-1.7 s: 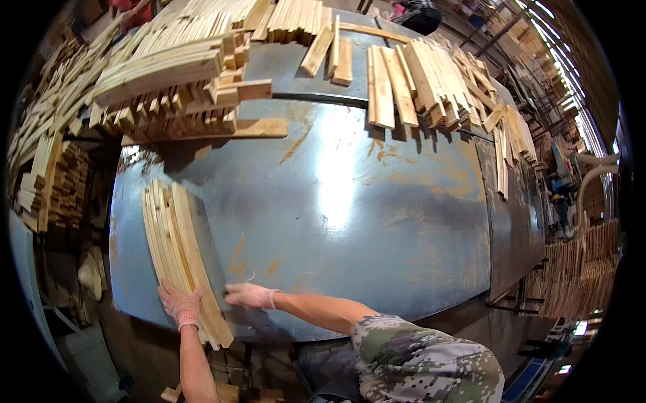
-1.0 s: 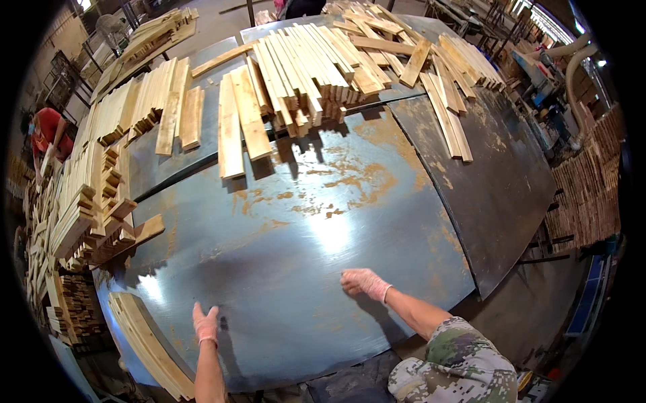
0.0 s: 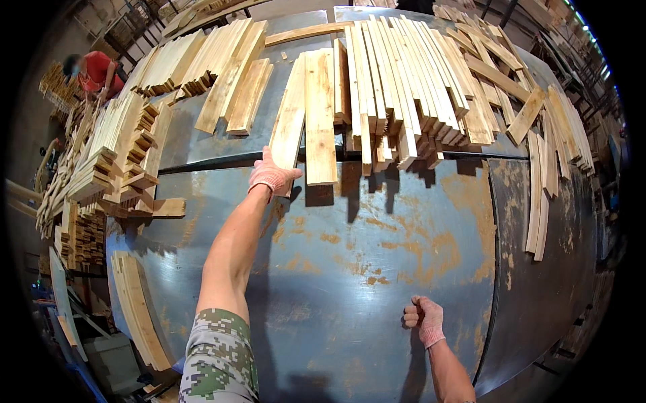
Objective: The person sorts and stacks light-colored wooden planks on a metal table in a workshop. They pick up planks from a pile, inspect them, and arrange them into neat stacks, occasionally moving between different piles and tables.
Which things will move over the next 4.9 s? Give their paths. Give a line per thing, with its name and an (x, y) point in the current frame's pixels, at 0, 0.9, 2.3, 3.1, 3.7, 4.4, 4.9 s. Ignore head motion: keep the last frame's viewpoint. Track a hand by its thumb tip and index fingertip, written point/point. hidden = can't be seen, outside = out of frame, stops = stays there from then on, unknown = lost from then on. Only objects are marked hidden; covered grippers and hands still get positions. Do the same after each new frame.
large stack of pale planks: (409, 86) (409, 86) (409, 86) (409, 86) (409, 86) (369, 215) (370, 217)
wide pale plank: (290, 116) (298, 109) (315, 111) (309, 112) (297, 93) (274, 140) (274, 140)
left hand: (301, 177)/(261, 150) (292, 156)/(283, 154) (304, 142)/(306, 144) (294, 130)/(294, 148) (291, 133)/(294, 139) (267, 171)/(257, 162) (309, 244)/(285, 210)
right hand: (423, 297)/(417, 304) (481, 149)/(492, 135) (483, 198)/(481, 198) (489, 204)/(486, 204) (503, 202)/(500, 202) (464, 261)/(456, 259) (465, 215)/(451, 223)

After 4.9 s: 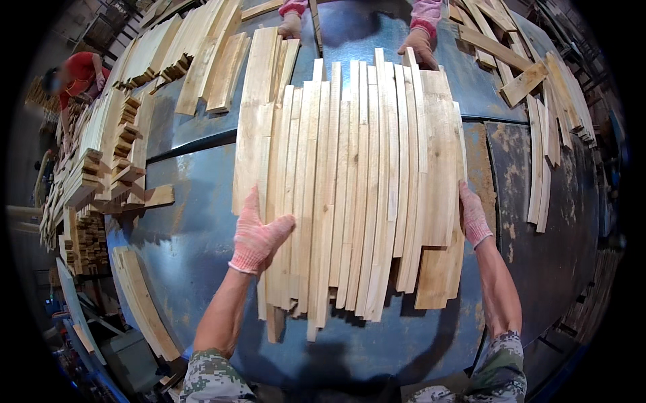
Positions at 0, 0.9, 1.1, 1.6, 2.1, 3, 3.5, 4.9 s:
large stack of pale planks: (358, 186) (365, 314) (370, 321) (375, 322) (388, 317) stops
bunch of wide planks: (260, 116) (260, 116) (260, 116) (260, 116) (260, 116) (236, 203) (237, 207) (252, 208)
bunch of narrow planks: hidden (287, 219) (287, 219) (287, 219) (282, 219) (301, 208) (283, 214) (291, 214)
wide brownish plank: hidden hidden hidden hidden (236, 101) (227, 156) (228, 196) (242, 205)
wide pale plank: (257, 101) (257, 101) (257, 101) (257, 101) (257, 101) (301, 150) (297, 177) hidden
left hand: (293, 220)/(269, 185) (302, 362)/(279, 328) (305, 369)/(284, 334) (303, 349)/(295, 316) (287, 338)/(284, 316) (237, 198)/(222, 176) (234, 199)/(244, 187) (242, 193)/(262, 177)
right hand: (462, 182)/(448, 190) (449, 320)/(440, 317) (450, 328)/(440, 326) (446, 337)/(468, 322) (280, 233)/(308, 210) (299, 217)/(315, 210) (279, 230)/(289, 219) (268, 223)/(317, 209)

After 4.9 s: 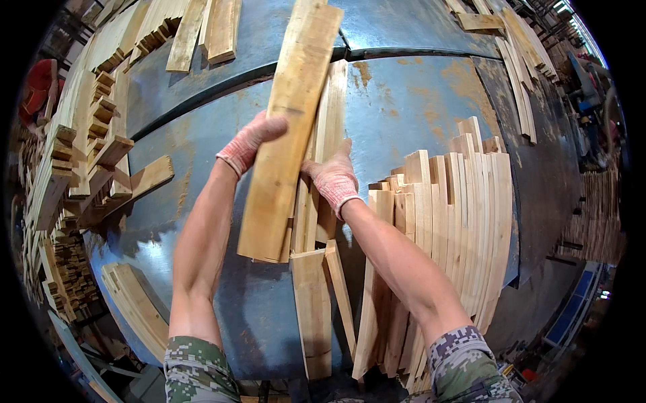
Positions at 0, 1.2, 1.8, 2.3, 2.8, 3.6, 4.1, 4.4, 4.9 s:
small bundle of pale planks: (133, 307) (133, 307) (133, 307) (166, 320) (169, 318) (158, 329) stops
bunch of wide planks: (293, 141) (188, 268) (194, 316) (208, 313) (197, 314) (181, 322) (182, 319) (176, 320) (176, 320)
bunch of narrow planks: (325, 151) (303, 151) (214, 310) (218, 316) (205, 321) (208, 328) stops
wide brownish plank: (289, 131) (200, 293) (203, 317) (218, 314) (208, 316) (212, 319) (217, 318) (217, 318) (209, 367)
left hand: (285, 118)/(291, 111) (217, 317)/(169, 278) (227, 334)/(188, 320) (165, 333)/(158, 327) (171, 334)/(157, 327) (224, 360)/(201, 348) (245, 370)/(243, 364) (243, 369)/(242, 362) (216, 381)/(233, 371)
right hand: (303, 165)/(350, 142) (326, 162)/(357, 77) (222, 320)/(232, 285) (221, 311)/(232, 298) (206, 311)/(221, 298) (271, 386)/(292, 365) (258, 378)/(271, 371) (258, 377)/(269, 370) outside

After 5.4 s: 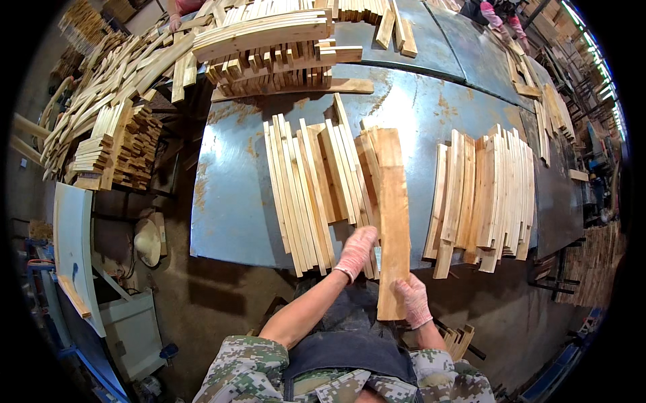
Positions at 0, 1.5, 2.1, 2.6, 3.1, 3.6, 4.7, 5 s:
small bundle of pale planks: (298, 196) (298, 196) (283, 209) (284, 199) (285, 199) (285, 198) (297, 191) (305, 192)
bunch of wide planks: (345, 171) (350, 174) (348, 175) (315, 186) (315, 185) (315, 186) hidden hidden
bunch of narrow planks: (369, 181) (381, 175) (369, 171) (340, 186) (336, 189) (333, 188) hidden hidden
wide brownish plank: (394, 222) (420, 153) (420, 153) (420, 153) (415, 153) (403, 143) outside hidden
left hand: (373, 228)/(372, 230) (345, 223)/(334, 229) (265, 234)/(262, 223) (265, 211)/(250, 212) (264, 210)/(251, 213) (263, 211)/(254, 223) (278, 212)/(271, 206) (293, 214)/(276, 205)
right hand: (399, 280)/(395, 276) (382, 203)/(383, 196) (369, 192)/(373, 187) (370, 192)/(387, 173) (412, 197)/(434, 177) (395, 196)/(416, 178) (338, 177)/(345, 187) (348, 176)/(349, 188)

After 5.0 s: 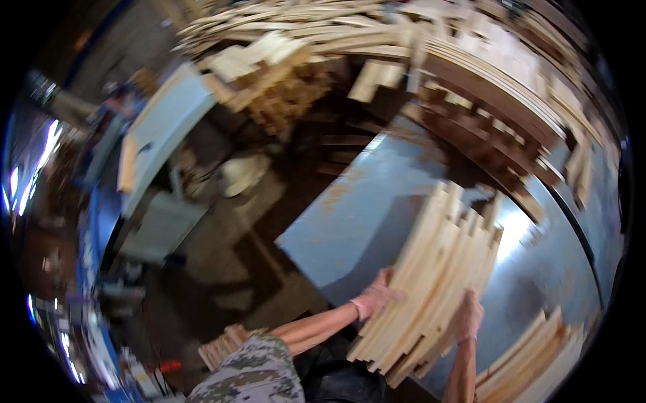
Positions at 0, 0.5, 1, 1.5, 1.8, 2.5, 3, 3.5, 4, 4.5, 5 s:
small bundle of pale planks: (432, 282) (361, 216) (180, 149) (162, 151) (158, 140) (109, 201) (95, 231) (90, 217) hidden hidden hidden
left hand: (406, 294)/(394, 268) (313, 261)/(307, 225) (160, 182)/(167, 175) (144, 155)/(153, 161) (149, 147)/(142, 149) (107, 211)/(104, 214) (98, 246)/(95, 248) (85, 223)/(85, 219) (164, 230)/(173, 229) (218, 220)/(215, 222) (316, 241)/(325, 238)
right hand: (472, 292)/(462, 300) (432, 227)/(430, 232) (207, 128)/(221, 131) (169, 126)/(176, 127) (167, 119)/(178, 116) (116, 188)/(123, 177) (99, 226)/(105, 219) (121, 243)/(127, 241) (182, 278)/(199, 276) (229, 286)/(244, 283) (312, 335)/(308, 338)

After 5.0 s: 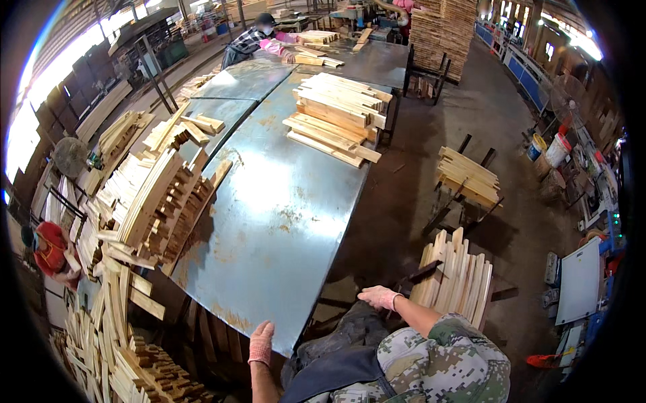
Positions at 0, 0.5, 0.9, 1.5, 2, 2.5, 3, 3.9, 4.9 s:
large stack of pale planks: (338, 116) (338, 116) (338, 116) (337, 107) (333, 118) (319, 142) (279, 212) (248, 238) (252, 260)
left hand: (271, 325)/(270, 322) (321, 238)/(320, 242) (322, 203)/(321, 209) (327, 158)/(321, 171) (338, 138)/(321, 150) (318, 171)/(307, 182) (276, 275)/(269, 284) (239, 323)/(240, 325) (251, 328)/(251, 333)
right hand: (359, 298)/(364, 300) (389, 232)/(394, 238) (397, 170)/(402, 173) (364, 86)/(370, 88) (348, 88)/(353, 99) (331, 108)/(332, 118) (294, 155)/(303, 165) (270, 179)/(277, 182) (263, 207)/(269, 195)

